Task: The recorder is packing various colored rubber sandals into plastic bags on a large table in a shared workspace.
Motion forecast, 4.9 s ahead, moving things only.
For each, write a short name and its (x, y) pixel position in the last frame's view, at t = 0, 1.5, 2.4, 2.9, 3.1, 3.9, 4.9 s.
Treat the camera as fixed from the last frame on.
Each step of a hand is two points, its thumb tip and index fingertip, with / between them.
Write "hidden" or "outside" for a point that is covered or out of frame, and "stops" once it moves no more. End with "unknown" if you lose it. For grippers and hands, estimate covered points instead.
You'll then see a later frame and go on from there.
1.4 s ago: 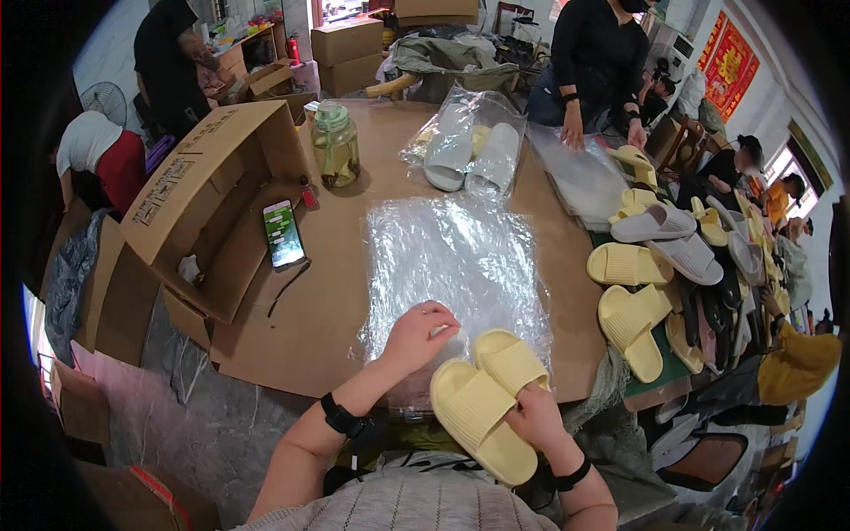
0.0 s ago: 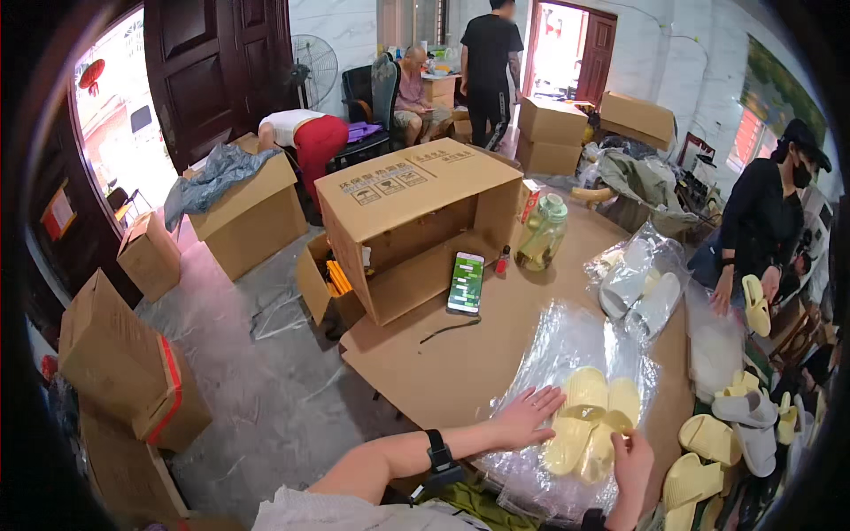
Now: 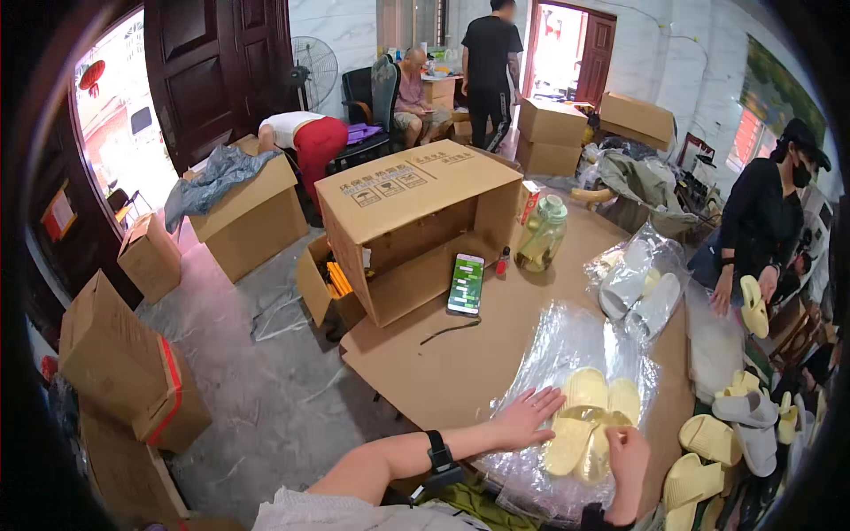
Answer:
pair of yellow sandals: (591, 422) outside hidden hidden hidden hidden hidden
pair of yellow sandals: (700, 465) (700, 465) (699, 466) (668, 434) (576, 433) (559, 405) (629, 448)
clear plastic bag: (587, 418) outside hidden hidden hidden hidden hidden
left hand: (551, 434)/(561, 394) (532, 425)/(546, 393) (545, 434)/(550, 399) (543, 432)/(547, 397) (551, 433)/(556, 402) (550, 434)/(557, 409) (530, 447)/(556, 415)
right hand: (606, 434)/(621, 431) outside (701, 476)/(712, 468) (677, 435)/(683, 422) (596, 432)/(604, 414) (550, 402)/(579, 386) (630, 454)/(631, 465)

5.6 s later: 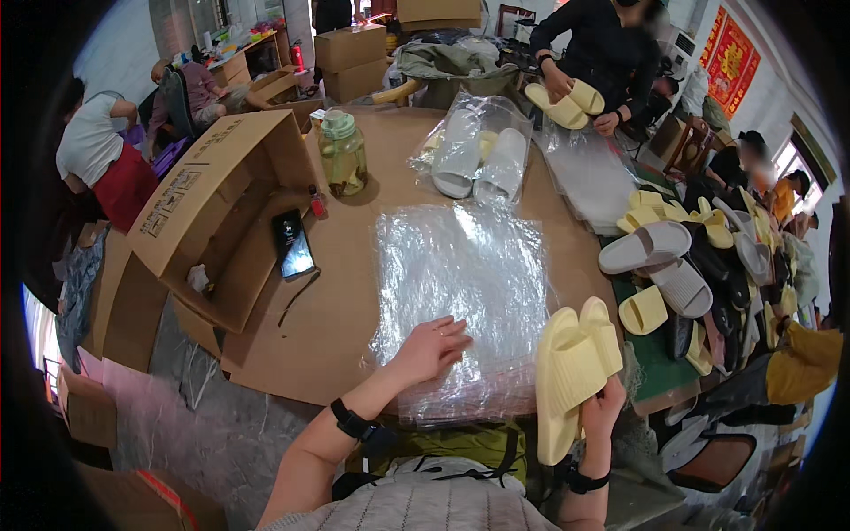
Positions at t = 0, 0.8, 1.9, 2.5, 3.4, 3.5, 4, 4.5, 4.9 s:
pair of yellow sandals: (575, 369) (494, 358) (470, 315) (504, 335) (570, 443) (571, 449) hidden hidden hidden
pair of gray sandals: (661, 264) (661, 264) (661, 264) (661, 264) (661, 264) (661, 264) (677, 270) (662, 245) (617, 273)
clear plastic bag: (460, 309) (469, 310) (469, 315) (511, 331) (578, 439) hidden hidden hidden hidden
left hand: (461, 356)/(469, 338) (478, 364)/(494, 348) (439, 347)/(429, 305) (440, 355)/(428, 312) unknown
right hand: (584, 375)/(589, 365) (503, 360)/(515, 364) (478, 319)/(497, 320) (512, 331)/(522, 339) (582, 462)/(581, 461) (594, 450)/(592, 450) (670, 305)/(683, 303) (678, 257)/(684, 257) (670, 236)/(660, 233)

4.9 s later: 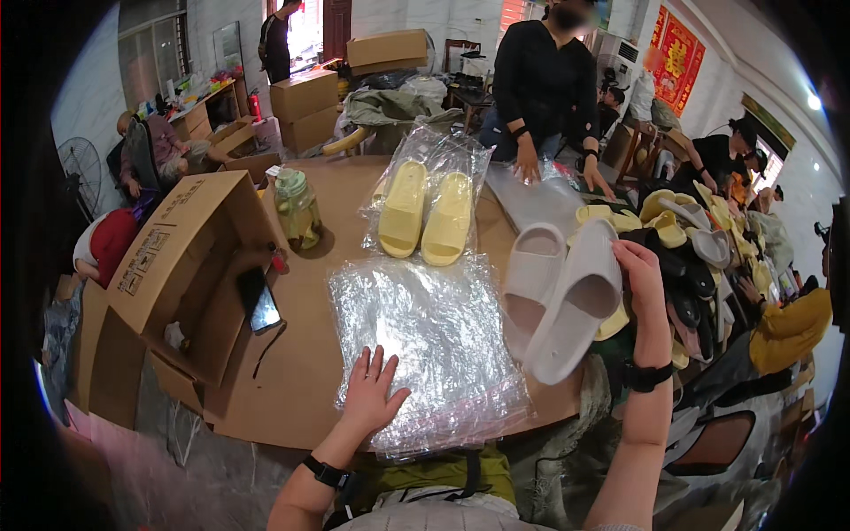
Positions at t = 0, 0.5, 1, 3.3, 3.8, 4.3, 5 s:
pair of gray sandals: (560, 292) (489, 367) (483, 376) (562, 408) (485, 424) (438, 353) (428, 362)
left hand: (408, 391)/(394, 359) (408, 390)/(395, 357) (407, 391)/(393, 358) (427, 403)/(433, 382) (434, 382)/(441, 368) (460, 424)/(475, 408) (403, 396)/(391, 360)
right hand: (615, 246)/(606, 245) (535, 302)/(538, 303) (500, 368)/(521, 369) (572, 413)/(571, 404) (500, 438)/(512, 432) (439, 370)/(453, 371) (470, 408)/(472, 398)

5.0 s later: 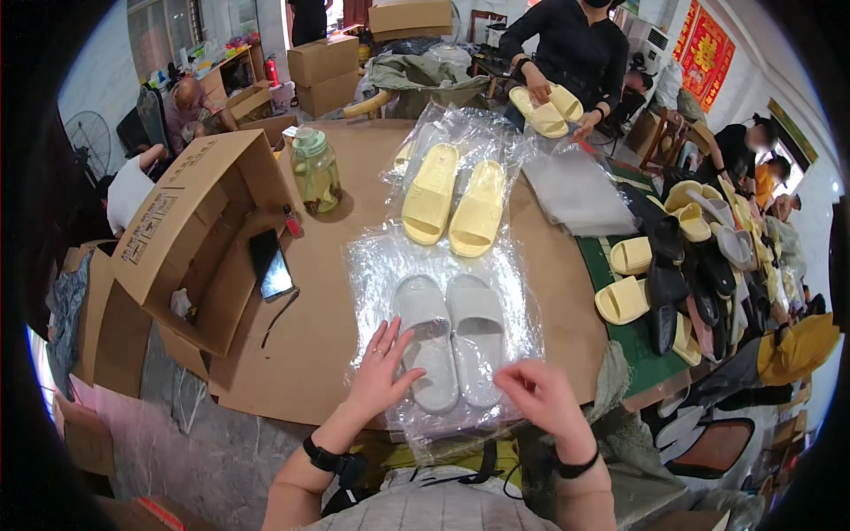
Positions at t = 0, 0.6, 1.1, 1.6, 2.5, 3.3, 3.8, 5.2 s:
pair of gray sandals: (450, 337) (463, 335) (580, 398) (608, 480) hidden hidden hidden hidden
yellow sandal: (624, 299) (624, 299) (624, 299) (624, 299) (624, 299) (624, 299) (618, 307) (556, 319)
yellow sandal: (632, 255) (632, 255) (632, 255) (632, 255) (632, 255) (632, 255) (632, 255) (560, 263)
clear plastic bag: (448, 342) (456, 335) (577, 394) (610, 482) hidden hidden hidden hidden
clear plastic bag: hidden hidden (441, 329) (441, 329) (441, 338) (443, 348) stops
stack of clear plastic bags: (445, 332) (445, 332) (445, 332) (445, 332) (441, 341) (442, 351) stops
bagged pair of yellow sandals: (453, 199) (453, 199) (453, 199) (453, 199) (453, 199) (522, 197) (561, 142) hidden
left hand: (421, 372)/(411, 334) (425, 384)/(407, 335) (416, 381)/(404, 340) (417, 380)/(409, 339) (384, 358)/(361, 323) (413, 383)/(411, 356) (415, 384)/(413, 360) (419, 376)/(415, 351)
right hand: (493, 391)/(495, 380) (467, 340)/(479, 344) (586, 407)/(586, 411) (604, 490)/(599, 482) (505, 343)/(520, 336) (568, 342)/(581, 324) (611, 302)/(625, 301) (577, 322)/(581, 310)

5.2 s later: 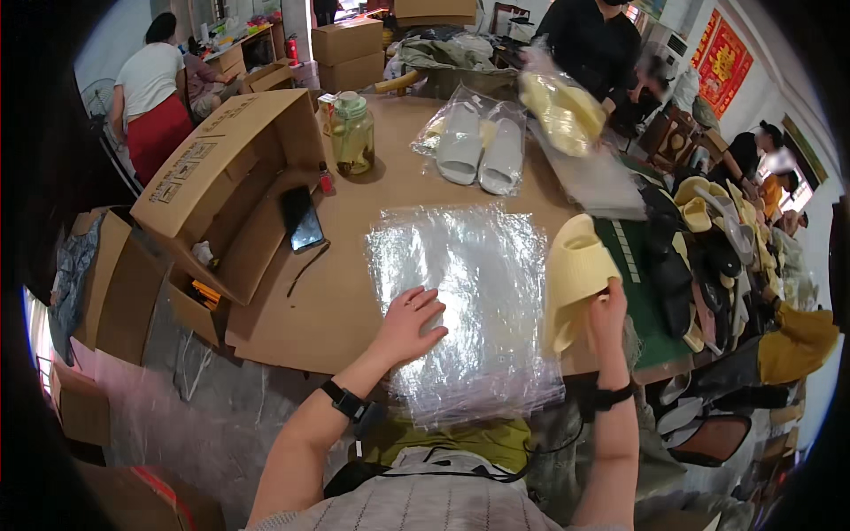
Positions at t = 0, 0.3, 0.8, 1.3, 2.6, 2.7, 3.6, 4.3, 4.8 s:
yellow sandal: (574, 285) (462, 341) (509, 326) (571, 369) (483, 404) (466, 373) (451, 313) (454, 315) (504, 344)
yellow sandal: (579, 232) (508, 313) (554, 312) (602, 345) (526, 360) (517, 347) (508, 314) (502, 300) (553, 328)
clear plastic bag: (462, 312) (462, 312) (462, 312) (462, 310) (467, 311) (468, 311) (475, 310) (468, 309) (520, 336)
left hand: (443, 331)/(440, 308) (444, 329)/(445, 303) (440, 336)/(441, 307) (461, 374)/(476, 345) (496, 365)/(494, 357) (503, 373)/(504, 366) (488, 380)/(495, 372) (427, 303)/(425, 284) (420, 308)/(420, 297)
right hand: (593, 289)/(597, 278) (490, 336)/(504, 326) (529, 319)/(541, 330) (592, 364)/(595, 354) (501, 379)/(514, 382) (491, 370)/(499, 372) (483, 372)/(487, 339) (472, 308)/(489, 314) (534, 342)/(542, 350)

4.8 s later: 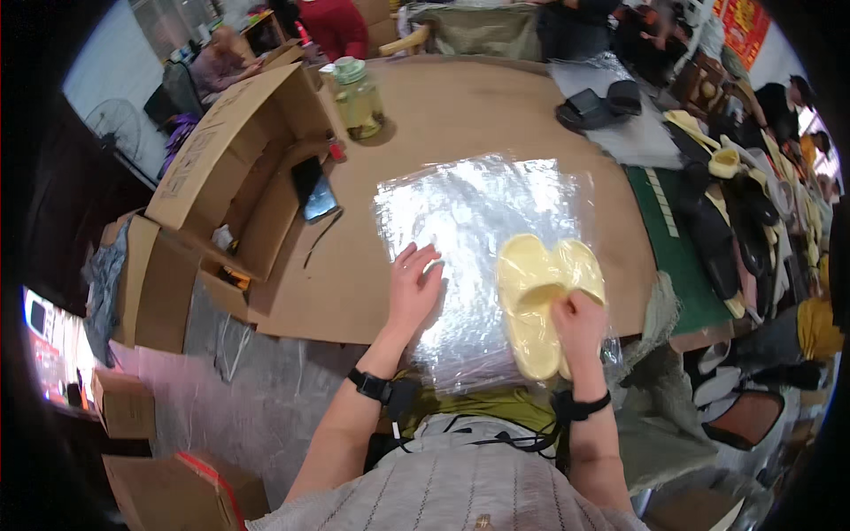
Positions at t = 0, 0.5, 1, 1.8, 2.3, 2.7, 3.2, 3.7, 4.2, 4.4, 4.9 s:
yellow sandal: (530, 304) (638, 386) (619, 387) (619, 387) (619, 387) hidden hidden hidden hidden hidden hidden
yellow sandal: (580, 285) (655, 409) hidden hidden hidden hidden hidden hidden hidden hidden hidden
black sandal: hidden hidden hidden (697, 188) (697, 188) (697, 188) (702, 220) (673, 231) (586, 272) (599, 277) (589, 275)
black sandal: (715, 248) (715, 248) (715, 248) (715, 248) (715, 248) (715, 248) (715, 248) (715, 248) (715, 248) (715, 248) (626, 247)
clear plastic bag: (547, 295) (662, 378) hidden hidden hidden hidden hidden hidden hidden hidden hidden
left hand: (437, 269)/(437, 258) (415, 235)/(423, 228) (406, 171)/(412, 158) (419, 174)/(419, 165) (435, 215)/(441, 213) (443, 229)/(444, 223) (447, 261)/(450, 254) (449, 261)/(452, 253) stops
right hand: (560, 301)/(569, 310) (660, 399)/(666, 412) (433, 395)/(447, 353) (429, 359)/(438, 356) (479, 361)/(482, 341) (638, 272)/(637, 269) (696, 240)/(711, 244) (666, 232)/(671, 240) (579, 273)/(586, 271) (609, 272)/(620, 268) (618, 265)/(625, 247)

